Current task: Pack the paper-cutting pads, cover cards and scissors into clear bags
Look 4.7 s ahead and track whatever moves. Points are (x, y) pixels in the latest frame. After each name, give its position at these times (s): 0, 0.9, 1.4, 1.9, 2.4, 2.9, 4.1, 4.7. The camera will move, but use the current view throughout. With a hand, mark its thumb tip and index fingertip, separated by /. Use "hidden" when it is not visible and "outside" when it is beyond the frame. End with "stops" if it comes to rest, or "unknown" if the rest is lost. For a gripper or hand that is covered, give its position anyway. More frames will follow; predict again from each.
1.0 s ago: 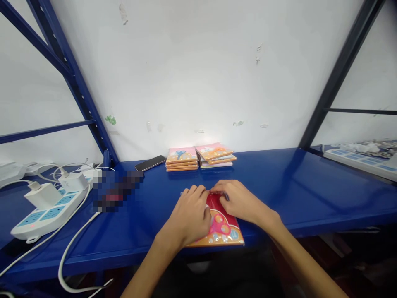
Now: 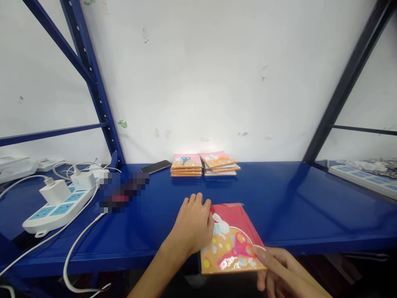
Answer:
bagged red paper-cutting kit: (229, 236) (230, 245) (230, 245) (230, 244) (229, 245) (229, 246) (229, 247) (240, 232)
left hand: (209, 212)/(209, 214) (216, 211)/(219, 211) (213, 207)/(217, 214) (213, 207)/(216, 214) (212, 208)/(214, 217) (223, 217)/(226, 221) (204, 214)/(205, 216) (185, 202)/(191, 201)
right hand: (257, 247)/(253, 273) (255, 253)/(278, 295) (238, 227)/(229, 214) (242, 219)/(233, 205) (241, 217)/(232, 213) (245, 221)/(228, 211) (275, 256)/(282, 291) (273, 226)/(266, 247)

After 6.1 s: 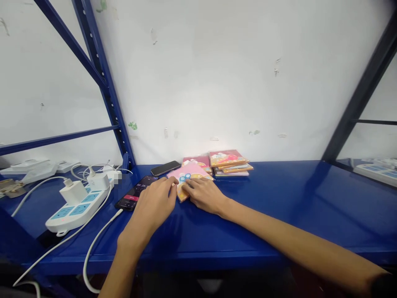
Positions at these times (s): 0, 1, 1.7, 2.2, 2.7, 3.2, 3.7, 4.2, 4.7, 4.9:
light pink paper-cutting pad: (188, 175) (213, 202) (218, 203) (227, 189) (215, 188) (210, 184) (226, 190) (183, 184) (194, 195) (199, 197)
orange rabbit cover card: (196, 177) (222, 204) (227, 204) (238, 189) (224, 189) (222, 185) (236, 188) (230, 201) (235, 199) (238, 199)
small blue scissors: (185, 178) (214, 199) (216, 201) (225, 183) (214, 187) (235, 185) hidden hidden hidden hidden
clear plastic bag: (189, 175) (213, 203) (218, 203) (229, 189) (251, 188) (266, 194) (277, 184) stops
left hand: (174, 186)/(178, 185) (191, 199)/(192, 205) (193, 205)/(197, 209) (206, 190)/(206, 197) (199, 187)/(202, 186) (196, 184)/(199, 178) (206, 190)/(208, 190) (178, 179)/(177, 179) (180, 191)/(177, 198) (188, 196)/(180, 197)
right hand: (191, 193)/(185, 190) (242, 197)/(232, 191) (232, 196)/(243, 211) (245, 182)/(264, 194) (262, 176)/(282, 185) (269, 176)/(267, 184) (244, 184)/(243, 197) (242, 189)/(243, 201) (249, 190)/(252, 197) (248, 190)/(248, 189)

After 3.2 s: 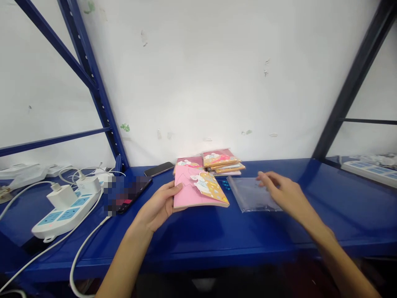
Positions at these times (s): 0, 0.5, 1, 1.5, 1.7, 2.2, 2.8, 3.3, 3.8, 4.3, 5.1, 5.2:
light pink paper-cutting pad: (196, 186) (211, 191) (168, 187) (181, 198) (186, 199) (188, 195) (197, 206) stops
orange rabbit cover card: (210, 186) (222, 190) (218, 201) (225, 199) (228, 199) (225, 190) (229, 188) stops
clear plastic bag: (254, 194) (277, 184) stops
magenta paper-cutting pad: (189, 161) (189, 161) (189, 161) (189, 161) (189, 161) (189, 161) (182, 163) (186, 167) (209, 182) (214, 186) (224, 187) (225, 187)
orange rabbit cover card: (189, 164) (189, 164) (189, 164) (189, 164) (189, 164) (189, 164) (180, 168) (182, 172) (220, 191) (228, 187) (240, 189) (241, 189)
small pink scissors: (194, 164) (194, 164) (194, 164) (194, 164) (194, 164) (194, 164) hidden hidden hidden (227, 178) (236, 178) (236, 178)
clear plastic bag: (189, 162) (189, 162) (189, 162) (189, 162) (189, 162) (189, 162) (182, 164) (186, 169) (208, 182) (216, 186) (226, 187) (227, 187)
left hand: (186, 186)/(190, 180) (196, 191)/(199, 191) (167, 181)/(167, 181) (171, 193)/(169, 201) (179, 198)/(172, 199) (181, 210)/(175, 190) (178, 201)/(175, 191) (169, 187)/(170, 191) (169, 172)/(176, 172) (198, 190)/(197, 182) (195, 189)/(192, 185) (194, 188)/(195, 190)
right hand: (258, 175)/(256, 183) (232, 185)/(232, 197) (231, 189)/(232, 201) (239, 190)/(243, 197) (238, 190)/(239, 189) (232, 200)/(228, 192) (181, 174)/(183, 159) (188, 175)/(185, 173) (228, 183)/(213, 176) (235, 177)/(234, 164) (235, 175)/(229, 173) (236, 174)/(229, 172)

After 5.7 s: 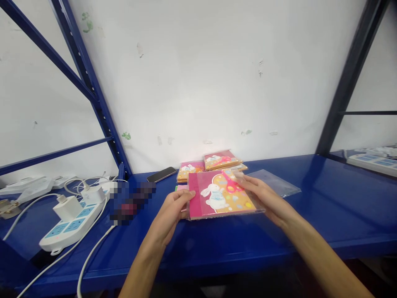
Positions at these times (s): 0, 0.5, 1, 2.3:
magenta paper-cutting pad: (220, 194) (212, 192) (201, 186) (213, 191)
orange rabbit cover card: (231, 195) (224, 191) (215, 187) (226, 190)
small pink scissors: (231, 183) (223, 181) (210, 176) (250, 215)
clear plastic bag: (227, 194) (250, 186) (273, 178) (279, 182)
left hand: (199, 190)/(198, 197) (194, 194)/(197, 193) (190, 190)/(186, 189) (202, 192)/(201, 189)
right hand: (233, 179)/(228, 177) (250, 175)/(244, 168) (290, 165)/(308, 163) (231, 185)/(235, 199)

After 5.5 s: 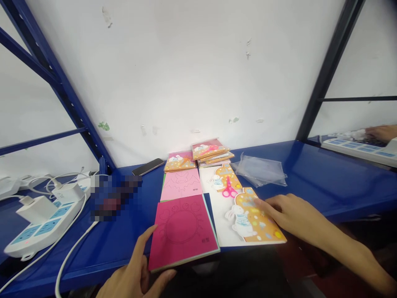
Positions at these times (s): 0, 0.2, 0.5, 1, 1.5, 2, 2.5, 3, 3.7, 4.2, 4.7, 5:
clear plastic bag: (259, 173) (259, 173) (259, 173) (259, 173) (259, 173) (259, 173) (259, 173) (262, 170) (269, 163) stops
clear plastic bag: (262, 168) (262, 168) (262, 168) (262, 168) (262, 168) (262, 168) (268, 163) (271, 161) (285, 157) (288, 159) stops
right hand: (256, 200)/(269, 220) (254, 185)/(265, 205) (235, 140)/(241, 151) (263, 139)/(262, 148) (255, 148)/(259, 145) (240, 156)/(239, 148) (245, 162)/(238, 155) (238, 174)/(235, 170) (244, 151)/(244, 153) (251, 138)/(247, 144) (247, 139)/(244, 147) (239, 143)/(237, 151)

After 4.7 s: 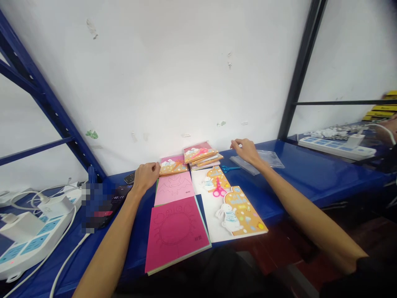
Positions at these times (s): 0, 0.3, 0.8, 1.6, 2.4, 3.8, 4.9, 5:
magenta paper-cutting pad: (177, 232) (177, 232) (177, 232) (177, 232) (177, 232) (175, 224) (216, 236) (214, 234)
orange rabbit cover card: (233, 214) (233, 214) (233, 214) (233, 214) (233, 214) (237, 222) (240, 225) (239, 225)
small pink scissors: (219, 189) (219, 189) (219, 189) (217, 188) (228, 167) stops
right hand: (232, 142)/(231, 150) (226, 146)/(225, 154) (223, 150)/(223, 157) (216, 180)/(219, 181) (228, 156)/(229, 153) (242, 195)/(241, 194) (236, 195)/(238, 195) (234, 196)/(238, 196)

